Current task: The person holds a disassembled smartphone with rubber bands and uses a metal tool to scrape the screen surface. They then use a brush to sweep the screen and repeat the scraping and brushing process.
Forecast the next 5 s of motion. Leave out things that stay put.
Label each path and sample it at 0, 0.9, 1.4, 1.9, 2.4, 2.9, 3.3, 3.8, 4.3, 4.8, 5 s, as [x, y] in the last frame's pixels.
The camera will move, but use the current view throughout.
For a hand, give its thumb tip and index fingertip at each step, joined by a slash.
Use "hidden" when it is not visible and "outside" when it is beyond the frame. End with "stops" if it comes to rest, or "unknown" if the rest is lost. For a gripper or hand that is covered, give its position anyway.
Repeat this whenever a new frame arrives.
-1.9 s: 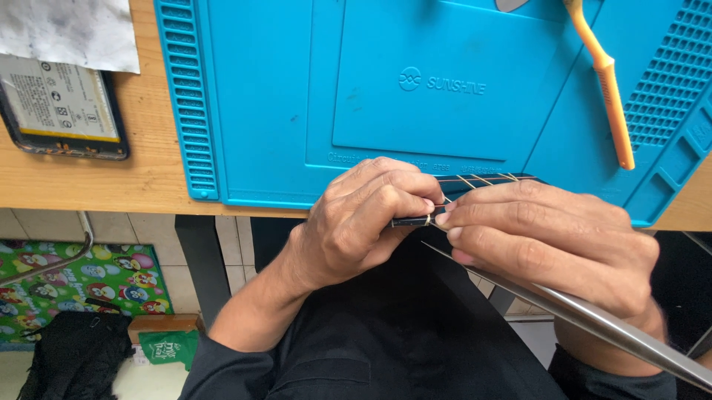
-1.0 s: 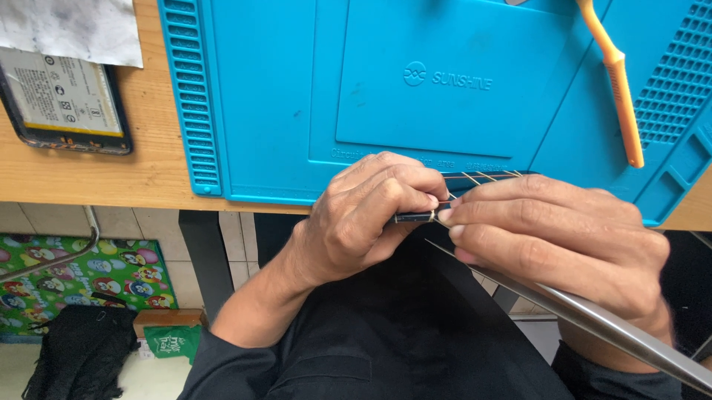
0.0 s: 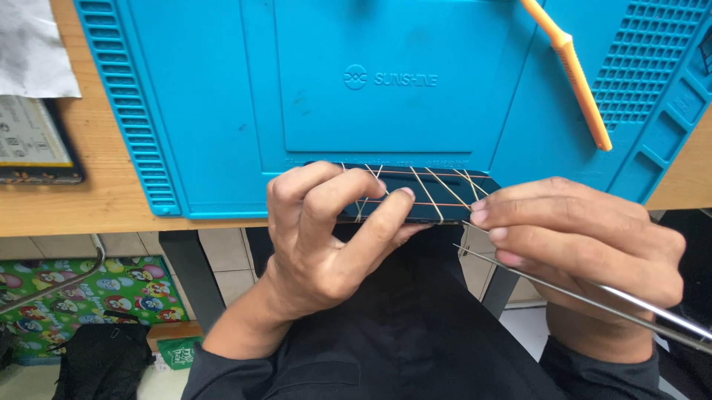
smartphone wrapped in rubber bands: [398, 191] [401, 188] [395, 187] [393, 189] [390, 187] [395, 190] [392, 191] [394, 194] [425, 193] [438, 189] [436, 188]
long metal tweezers: [601, 300] [610, 268] [569, 288] [552, 280] [557, 257] [563, 275] [560, 261] [565, 284] [681, 248] [680, 285] [677, 286]
left hand: [420, 219]/[405, 194] [428, 202]/[399, 183] [431, 204]/[398, 188] [425, 203]/[396, 189] [424, 205]/[393, 187] [433, 201]/[396, 186] [426, 214]/[393, 197] [431, 214]/[399, 195] [440, 214]/[420, 186] [519, 211]/[481, 194] [517, 212]/[480, 195]
right hand: [485, 262]/[484, 243] [508, 246]/[506, 223] [452, 248]/[451, 234] [449, 243]/[442, 231] [464, 243]/[447, 235] [464, 248]/[444, 225] [449, 240]/[446, 238] [445, 250]/[447, 244] [636, 221]/[601, 211] [565, 240]/[558, 230] [559, 243]/[552, 235]

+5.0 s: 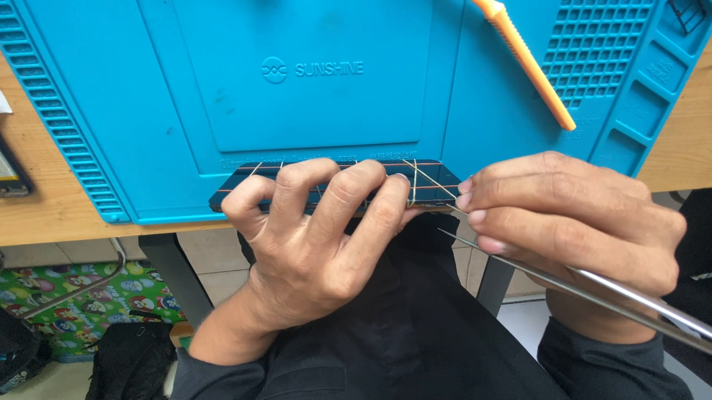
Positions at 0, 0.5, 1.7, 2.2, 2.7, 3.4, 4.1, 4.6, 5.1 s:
smartphone wrapped in rubber bands: [342, 186] [338, 185] [329, 184] [142, 313] outside outside outside outside outside
long metal tweezers: [590, 284] [596, 255] [663, 131] hidden hidden hidden hidden hidden hidden
orange toothbrush: [494, 12] [494, 12] [494, 12] [494, 12] [309, 205] [124, 399] [114, 381] [114, 371] [129, 370]
left hand: [422, 207]/[397, 190] [416, 205]/[396, 191] [338, 191]/[312, 168] unknown
right hand: [470, 239]/[468, 231] [495, 231]/[489, 229] [574, 112]/[567, 124] [612, 46]/[604, 15] [352, 224]/[378, 200] [187, 351]/[162, 357] [183, 342]/[163, 335] [180, 332]/[161, 316] [193, 332]/[172, 322]

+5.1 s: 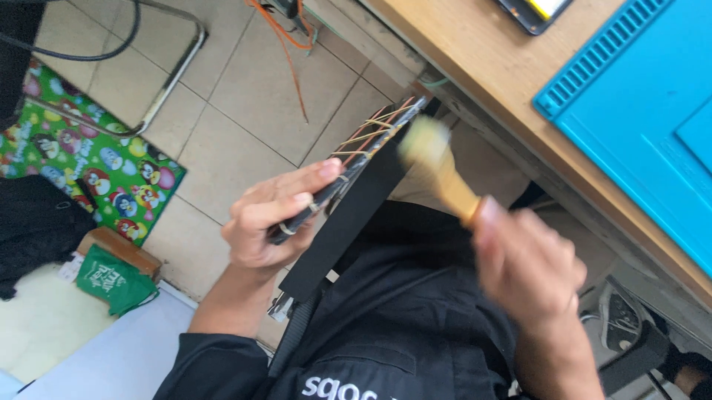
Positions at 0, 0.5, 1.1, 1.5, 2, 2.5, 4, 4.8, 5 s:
smartphone wrapped in rubber bands: [349, 167] [359, 153] [368, 167] [365, 180] [506, 220] outside outside outside outside
orange toothbrush: [475, 213] [436, 237] [430, 226] [547, 161] [633, 224] outside outside stops
left hand: [321, 214]/[305, 202] [337, 197]/[326, 191] [339, 216]/[321, 212] [337, 222]/[316, 216] [424, 248]/[384, 175] outside outside outside outside/[711, 240]
right hand: [490, 230]/[482, 207] [458, 247]/[443, 233] [446, 237]/[434, 223] [547, 186]/[555, 156] [511, 239]/[532, 244] outside outside outside outside

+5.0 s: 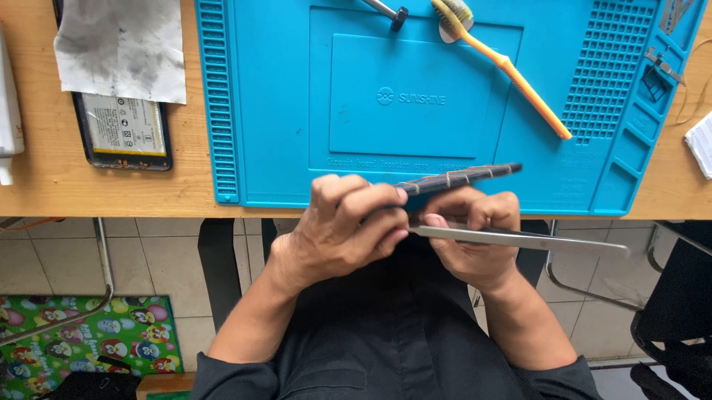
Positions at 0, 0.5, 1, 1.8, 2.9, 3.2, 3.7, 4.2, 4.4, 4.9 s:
smartphone wrapped in rubber bands: [434, 183] [433, 189] [418, 181] [407, 177] stops
long metal tweezers: [518, 240] [572, 286] [505, 250] [495, 236] [494, 217] [494, 223] [488, 241] [491, 226] [492, 222] [497, 226]
left hand: [406, 234]/[398, 217] [390, 207]/[372, 174] [399, 203]/[387, 192] [397, 199]/[386, 190] [398, 191]/[385, 190] stops
right hand: [427, 219]/[465, 228] [517, 269]/[507, 239] [417, 225]/[417, 213] [409, 224]/[405, 209] [408, 212]/[407, 205] [406, 217]/[404, 199] [402, 222]/[401, 204] [403, 216]/[404, 203] [406, 212]/[406, 202] [411, 212]/[411, 201]

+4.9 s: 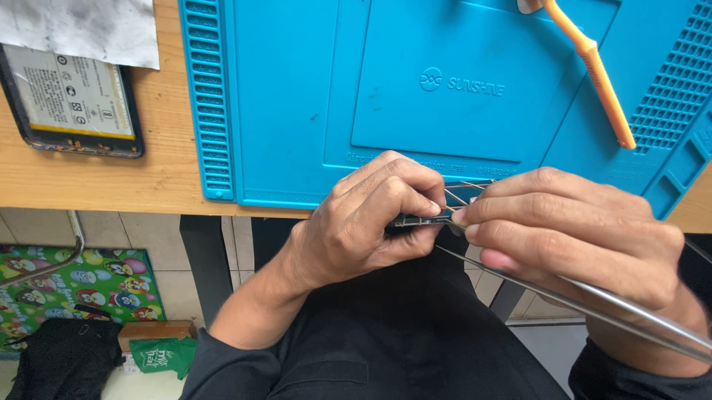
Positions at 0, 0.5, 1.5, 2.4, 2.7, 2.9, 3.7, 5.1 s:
smartphone wrapped in rubber bands: [457, 200] [455, 199] [472, 204] [483, 209] [482, 210] [481, 210] [479, 213] [485, 213]
long metal tweezers: [584, 298] [577, 303] [624, 305] [653, 335] [627, 335] [618, 334] [635, 306] [638, 314]
left hand: [442, 214]/[426, 213] [442, 210]/[428, 211] [483, 238]/[432, 215] [473, 228]/[471, 223] stops
right hand: [468, 260]/[467, 242] [456, 265]/[455, 240] [521, 276]/[509, 247] [550, 322]/[541, 273] [537, 309]/[506, 273] [526, 301]/[497, 269] [510, 270]/[510, 263] [511, 264]/[518, 254]

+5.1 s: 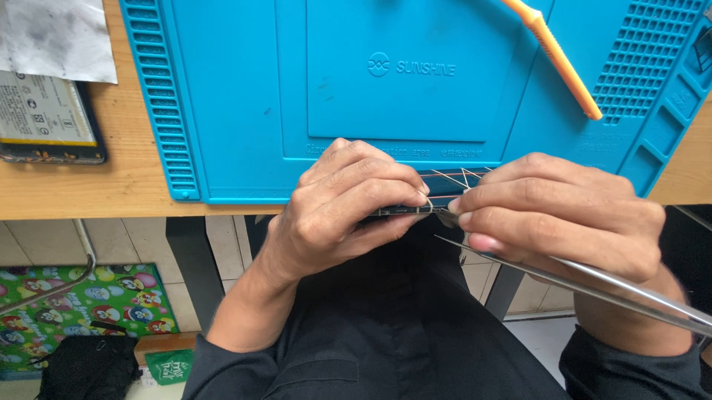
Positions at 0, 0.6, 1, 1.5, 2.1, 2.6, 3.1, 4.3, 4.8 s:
long metal tweezers: [578, 277] [578, 263] [575, 256] [573, 256] [579, 254] [578, 265] [654, 250] [612, 287] [611, 291]
left hand: [424, 205]/[419, 198] [425, 206]/[417, 198] [425, 201]/[416, 196] [424, 200]/[414, 195] [425, 201]/[417, 195] [426, 202]/[417, 195] [426, 200]/[421, 195] [465, 205]/[456, 212] [464, 204]/[456, 210]
right hand: [457, 237]/[466, 227] [456, 236]/[462, 227] [462, 231]/[461, 219] [465, 233]/[468, 223] [466, 229]/[468, 220] [462, 232]/[469, 225] [590, 231]/[563, 209] [497, 255]/[498, 245] [502, 260]/[498, 244]

